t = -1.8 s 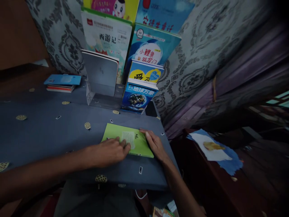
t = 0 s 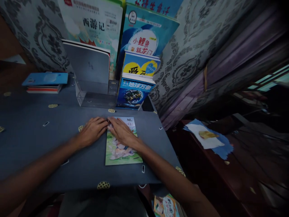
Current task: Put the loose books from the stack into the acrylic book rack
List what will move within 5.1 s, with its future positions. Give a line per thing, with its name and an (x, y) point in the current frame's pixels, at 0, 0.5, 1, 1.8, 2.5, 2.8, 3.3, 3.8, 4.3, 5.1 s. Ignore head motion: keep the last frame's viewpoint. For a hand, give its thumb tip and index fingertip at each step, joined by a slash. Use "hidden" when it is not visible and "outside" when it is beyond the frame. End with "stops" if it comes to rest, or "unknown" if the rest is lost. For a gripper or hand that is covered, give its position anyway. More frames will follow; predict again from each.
green book with guitar-playing boy cover: (123, 140) (122, 140) (122, 140) (124, 140) (123, 140) (122, 140) (123, 140) (122, 139) (122, 139) (121, 134)
left hand: (107, 127)/(109, 126) (110, 126)/(111, 123) (129, 125)/(131, 121) (128, 139)/(134, 135) (121, 131)/(124, 125) (119, 130)/(123, 124) (118, 128)/(120, 122) (113, 123)/(113, 115) (108, 114)/(108, 110) (114, 117)/(117, 117)
right hand: (108, 128)/(106, 118) (133, 122)/(128, 117) (140, 116)/(133, 113) (138, 121)/(132, 117) (119, 177)/(118, 155) (132, 165)/(131, 145) (126, 128)/(126, 119) (127, 122)/(125, 116) (127, 122)/(126, 116) (131, 118)/(136, 110)

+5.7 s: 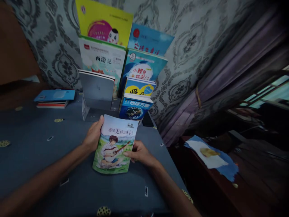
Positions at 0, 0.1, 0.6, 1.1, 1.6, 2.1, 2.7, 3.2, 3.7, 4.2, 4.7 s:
green book with guitar-playing boy cover: (115, 145) (114, 141) (110, 133) (109, 131) (106, 129) (95, 108) (99, 82) (98, 79) (97, 82) (102, 86) (100, 92)
left hand: (105, 114)/(108, 122) (99, 110)/(103, 121) (90, 118)/(99, 126) (94, 118)/(99, 123) (93, 115)/(91, 124) (82, 95)/(82, 103) (81, 74)/(80, 81) (82, 72)/(86, 73) (80, 75)/(85, 76) (86, 79)/(89, 81) (86, 86)/(84, 83)
right hand: (123, 154)/(119, 151) (122, 152)/(117, 148) (115, 142)/(113, 137) (118, 141)/(118, 133) (116, 135)/(114, 128) (104, 115)/(104, 109) (109, 94)/(107, 88) (111, 90)/(108, 87) (111, 92)/(108, 88) (113, 97)/(111, 90) (109, 103)/(111, 93)

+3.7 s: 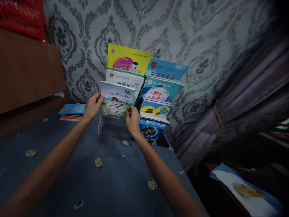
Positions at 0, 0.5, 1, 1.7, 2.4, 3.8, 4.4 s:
green book with guitar-playing boy cover: (116, 102) (120, 105) (117, 110) stops
left hand: (104, 97)/(106, 97) (108, 100)/(109, 101) (106, 105)/(104, 102) (105, 106)/(106, 107) (104, 106)/(104, 105) stops
right hand: (128, 111)/(125, 108) (129, 116)/(127, 109) (124, 121)/(127, 111) (122, 121)/(127, 111) (124, 121)/(127, 111) (127, 121)/(128, 110) (126, 121)/(129, 110)

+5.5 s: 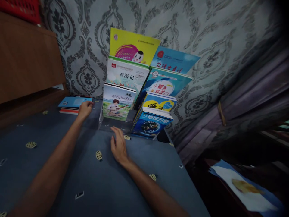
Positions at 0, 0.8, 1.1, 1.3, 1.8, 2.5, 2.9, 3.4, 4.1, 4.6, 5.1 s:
blue book with girl on cover: (75, 102) (76, 102) (76, 103) (75, 105) (70, 125) (72, 133) (79, 147) (105, 162) (139, 178) (142, 178) (141, 177)
left hand: (91, 106)/(94, 104) (88, 108)/(86, 103) (87, 108)/(88, 106) (84, 112)/(85, 111) (82, 134)/(83, 135) (74, 124)/(74, 121) (79, 137)/(80, 131) (102, 148)/(101, 145) (122, 151)/(123, 152) (124, 152)/(125, 150) (119, 159)/(120, 152)
right hand: (114, 136)/(109, 127) (107, 142)/(102, 141) (107, 142)/(102, 141) (107, 142)/(102, 141) (107, 142)/(102, 142) (108, 142)/(103, 141) (110, 146)/(106, 143) (109, 166)/(103, 163) (123, 168)/(120, 158) (147, 171)/(144, 156) (149, 171)/(145, 156)

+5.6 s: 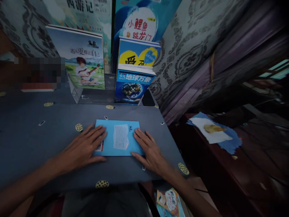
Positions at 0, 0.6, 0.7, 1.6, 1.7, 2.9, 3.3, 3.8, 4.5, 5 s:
blue book with girl on cover: (117, 137) (117, 136) (118, 135) (126, 129) (124, 127) (125, 134) stops
left hand: (105, 157)/(108, 133) (103, 153)/(119, 145) (102, 152)/(119, 146) (113, 138)/(108, 144) (114, 130)/(110, 136) (111, 126)/(112, 121) (110, 126)/(112, 121) (111, 125)/(112, 121) (118, 126)/(121, 121) (137, 157)/(146, 154)
right hand: (132, 152)/(132, 133) (133, 155)/(130, 137) (135, 151)/(130, 137) (143, 132)/(141, 125) (143, 130)/(138, 122) (119, 125)/(116, 115) (106, 126)/(107, 111) (136, 114)/(131, 108) (138, 112)/(132, 108) (138, 112)/(132, 108)

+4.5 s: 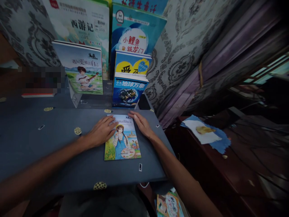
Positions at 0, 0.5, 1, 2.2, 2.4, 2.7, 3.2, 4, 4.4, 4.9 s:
blue book with girl on cover: (121, 136) (121, 135) (122, 135) (122, 131) (121, 131) (121, 131) (102, 134) (99, 134) stops
left hand: (115, 129)/(119, 124) (134, 158)/(142, 155) (126, 158)/(138, 154) (111, 123)/(114, 118) (111, 124)/(114, 118) (110, 123)/(112, 118) (111, 124)/(110, 117) (118, 135)/(115, 127) (116, 132)/(113, 132) (117, 134)/(114, 132)
right hand: (134, 115)/(128, 112) (134, 115)/(128, 112) (131, 118)/(127, 114) (125, 165)/(125, 144) (131, 157)/(131, 138) (128, 141)/(127, 127) (123, 130)/(119, 126) (127, 122)/(122, 119) (128, 121)/(125, 118) (129, 121)/(125, 117)

